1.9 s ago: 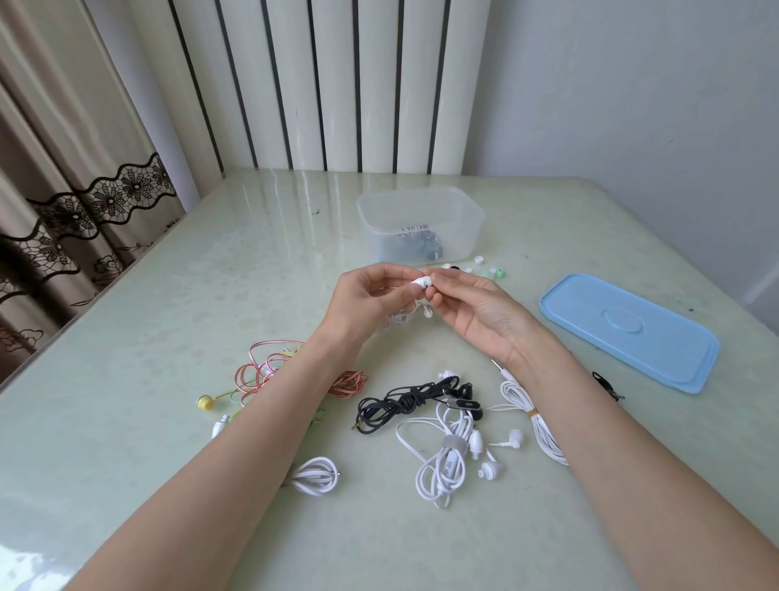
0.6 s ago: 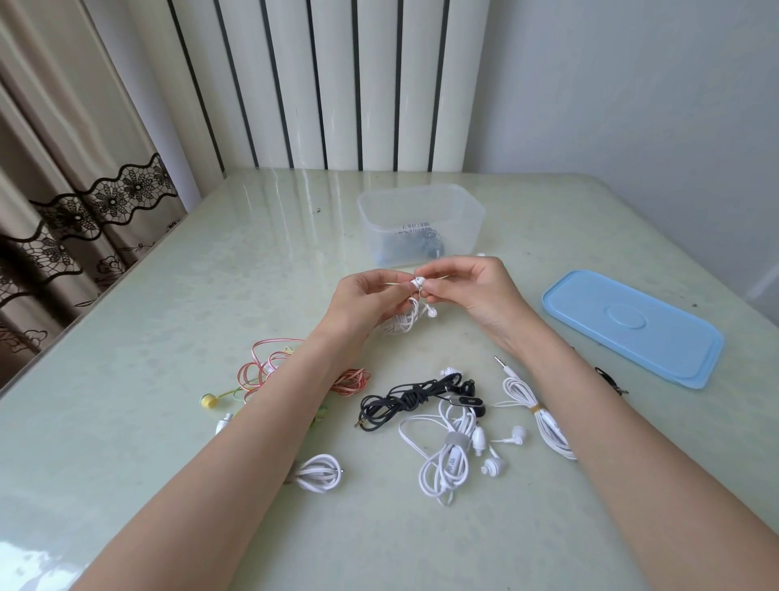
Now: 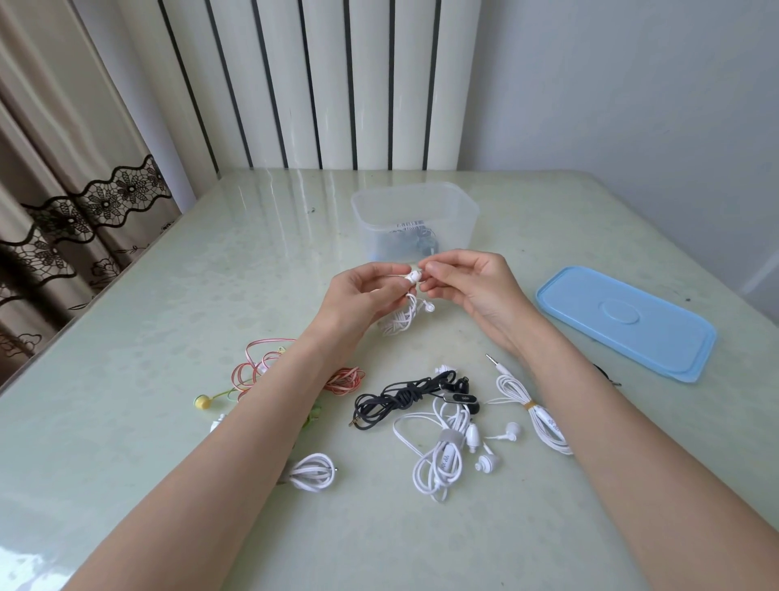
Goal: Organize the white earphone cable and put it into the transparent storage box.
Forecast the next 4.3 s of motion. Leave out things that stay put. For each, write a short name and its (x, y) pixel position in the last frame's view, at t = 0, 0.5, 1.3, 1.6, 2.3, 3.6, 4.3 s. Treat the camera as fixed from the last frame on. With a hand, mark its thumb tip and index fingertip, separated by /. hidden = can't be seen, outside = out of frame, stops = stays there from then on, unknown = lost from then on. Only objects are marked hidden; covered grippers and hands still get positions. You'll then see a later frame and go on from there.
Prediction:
translucent white ear tip: hidden hidden hidden (435, 293) hidden (418, 276) (416, 278)
left hand: (409, 284)/(413, 273) (411, 284)/(419, 275) (414, 281)/(421, 264) (402, 278)/(409, 271) (420, 280)/(407, 258) (412, 280)/(414, 274) (409, 280)/(416, 282)
right hand: (426, 271)/(420, 266) (471, 247)/(469, 246) (448, 247)/(441, 254) (440, 300)/(425, 295) (410, 288)/(394, 271) (422, 279)/(420, 271) (422, 281)/(421, 272)

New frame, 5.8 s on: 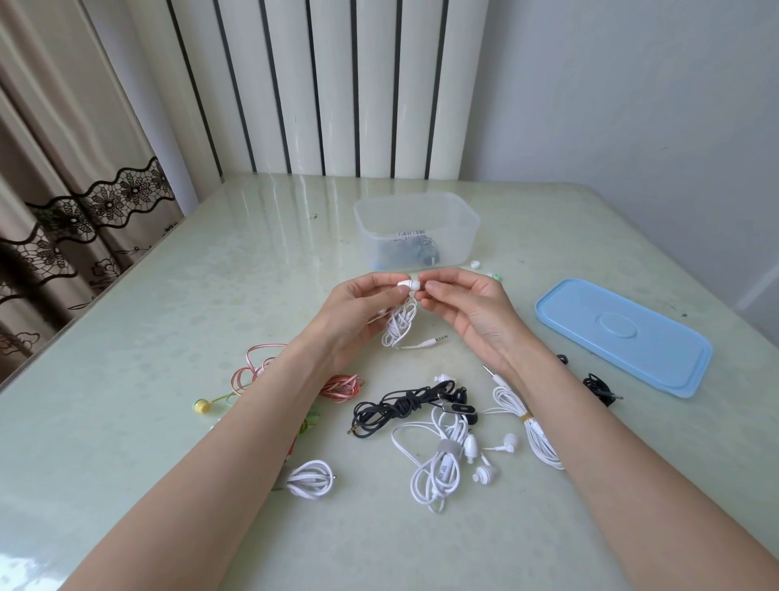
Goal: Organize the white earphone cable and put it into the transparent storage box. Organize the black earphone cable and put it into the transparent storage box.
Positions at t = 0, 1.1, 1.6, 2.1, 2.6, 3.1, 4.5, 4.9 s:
white earphones: (400, 320) (445, 172) (408, 243) stops
black earphones: (408, 405) (408, 405) (408, 405) (406, 393) (408, 332) (407, 329) (406, 328) (403, 324)
black ear tip: hidden (444, 276) (444, 276) (444, 276) (445, 275) (446, 274) (417, 280) (416, 274)
left hand: (409, 294)/(413, 282) (373, 289)/(385, 284) (372, 281)/(386, 279) (435, 386)/(448, 364) (416, 307)/(446, 300) (417, 291)/(422, 284) (408, 283)/(409, 280) (407, 278)/(411, 273)
right hand: (425, 288)/(419, 277) (424, 202)/(438, 185) (431, 199)/(431, 195) (510, 290)/(493, 296) (462, 278)/(452, 282) (453, 281)/(453, 280) (421, 277)/(418, 273) (421, 274)/(418, 270)

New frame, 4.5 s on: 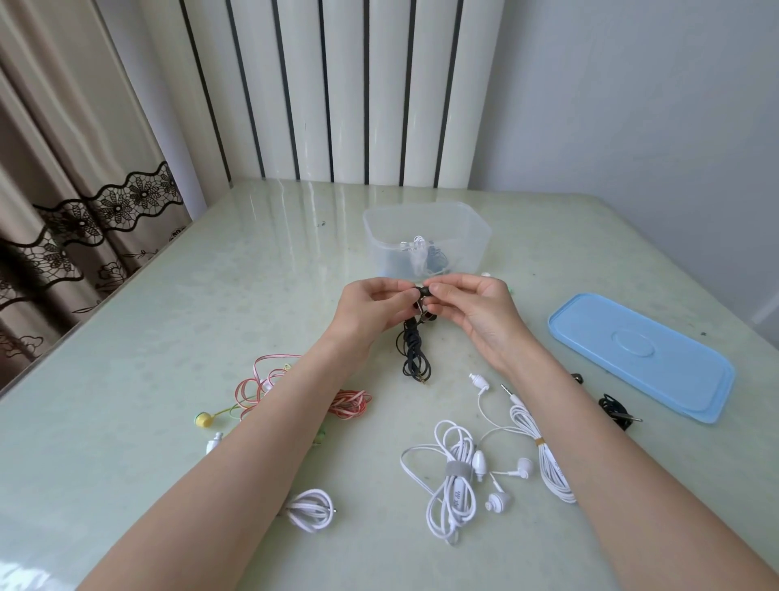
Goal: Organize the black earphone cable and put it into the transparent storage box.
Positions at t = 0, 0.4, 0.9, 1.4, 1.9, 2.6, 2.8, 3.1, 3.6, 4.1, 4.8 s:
black ear tip: (457, 293) (457, 293) (457, 293) (457, 293) (457, 293) (458, 283) (458, 281) (467, 274) (428, 288) (431, 285) (425, 290)
left hand: (416, 294)/(417, 291) (415, 289)/(419, 284) (414, 287)/(418, 282) (419, 293)/(423, 283) (401, 292)/(414, 277) (407, 300)/(421, 286) (418, 316)/(426, 295) (430, 329)/(432, 320) (420, 291)/(423, 279) (417, 288)/(421, 284) (420, 295)/(417, 283)
right hand: (429, 288)/(426, 284) (429, 285)/(426, 281) (432, 280)/(426, 276) (433, 288)/(426, 281) (477, 248)/(469, 250) (464, 282)/(451, 274) (458, 285)/(449, 281) (476, 274)/(460, 270) (432, 289)/(431, 277) (435, 287)/(431, 278) (430, 290)/(423, 283)

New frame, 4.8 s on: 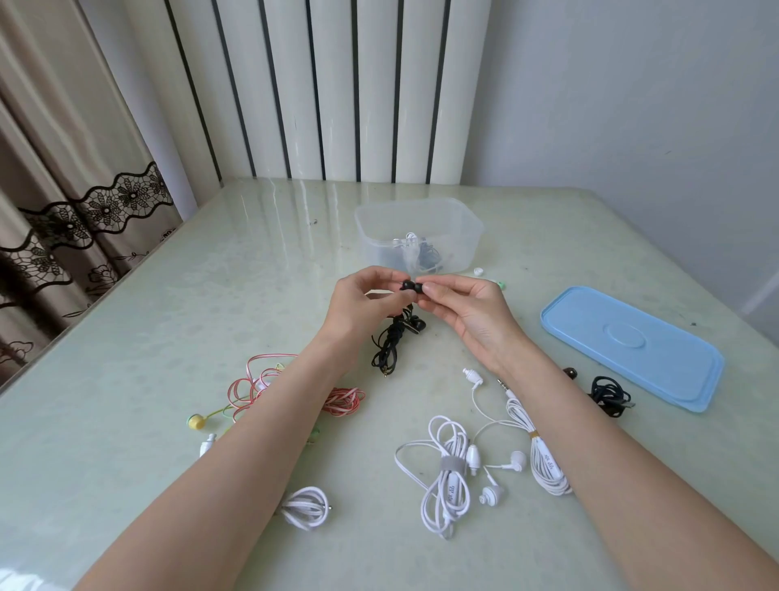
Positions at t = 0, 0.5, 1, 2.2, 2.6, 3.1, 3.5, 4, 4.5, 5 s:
black earphones: (394, 334) (394, 334) (396, 332) (395, 340) (395, 338) (406, 313) (426, 254) (423, 262) (430, 179) (417, 230)
black ear tip: (419, 288) (422, 288) (421, 287) (413, 299) (395, 289) (386, 280) (393, 268) (393, 273) hidden hidden
left hand: (414, 293)/(411, 281) (418, 298)/(416, 281) (414, 296)/(414, 284) (419, 310)/(407, 300) (401, 297)/(400, 283) (401, 292)/(389, 278) (405, 284)/(394, 266) (403, 287)/(394, 270) (383, 281)/(376, 257) (372, 287)/(378, 268)
right hand: (424, 287)/(417, 281) (427, 287)/(419, 281) (426, 289)/(421, 280) (420, 302)/(415, 291) (412, 318)/(426, 331) (427, 326)/(415, 310) (458, 258)/(442, 246) (451, 263)/(436, 252) (462, 180)/(444, 168) (451, 185)/(420, 180)

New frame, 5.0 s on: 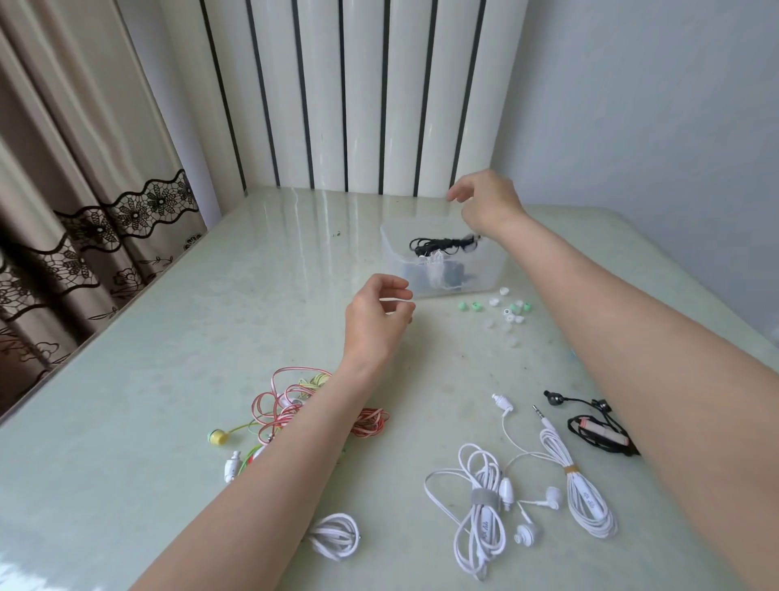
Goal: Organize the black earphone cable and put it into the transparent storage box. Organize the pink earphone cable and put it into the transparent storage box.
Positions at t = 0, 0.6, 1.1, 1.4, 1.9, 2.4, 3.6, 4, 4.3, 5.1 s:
pink earphones: (293, 403) (325, 410) (424, 278) (433, 284) (438, 350) stops
white ear tip: hidden hidden hidden hidden hidden (474, 278) (444, 296) stops
left hand: (400, 305)/(406, 285) (390, 285)/(404, 292) (423, 313)/(440, 330) (399, 276)/(412, 282) (432, 306)/(440, 294) (432, 300)/(436, 285) (441, 303)/(438, 294) stops
right hand: (483, 204)/(450, 198) (363, 430)/(372, 402) (465, 251)/(465, 247) (494, 283)/(488, 276) (511, 296)/(495, 297) (475, 282)/(471, 276) (446, 298)/(442, 289) (448, 301)/(444, 295) stops

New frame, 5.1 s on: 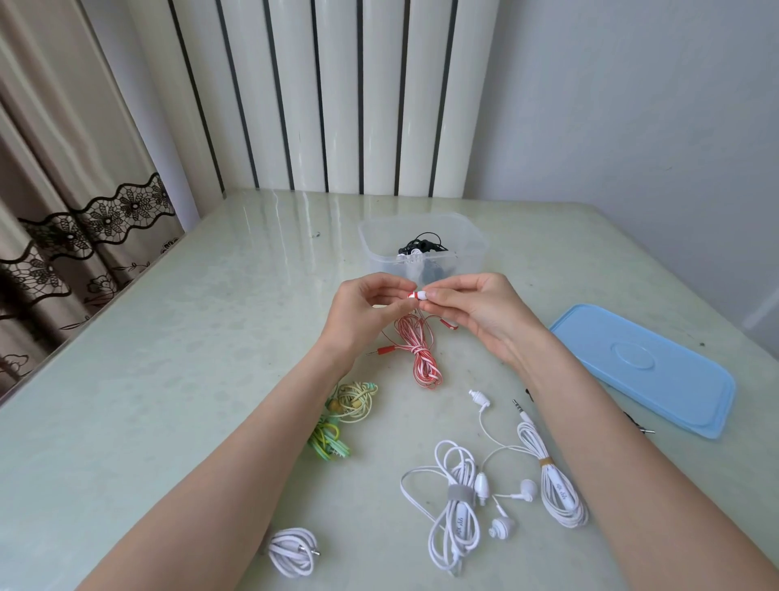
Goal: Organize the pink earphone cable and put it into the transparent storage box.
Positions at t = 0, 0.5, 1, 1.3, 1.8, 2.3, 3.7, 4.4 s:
white ear tip: (421, 295) (421, 295) (425, 295) (422, 296) (422, 295) (425, 295) (409, 310) hidden
left hand: (418, 302)/(418, 290) (416, 300)/(416, 286) (421, 304)/(422, 292) (416, 304)/(419, 294) (416, 304)/(415, 288) (419, 301)/(421, 292) (397, 305)/(407, 291) (427, 305)/(423, 289)
right hand: (427, 298)/(422, 294) (425, 298)/(423, 290) (428, 297)/(426, 291) (425, 300)/(423, 292) (425, 298)/(421, 291) (430, 298)/(428, 290) (453, 320)/(439, 315) (420, 310)/(415, 294)

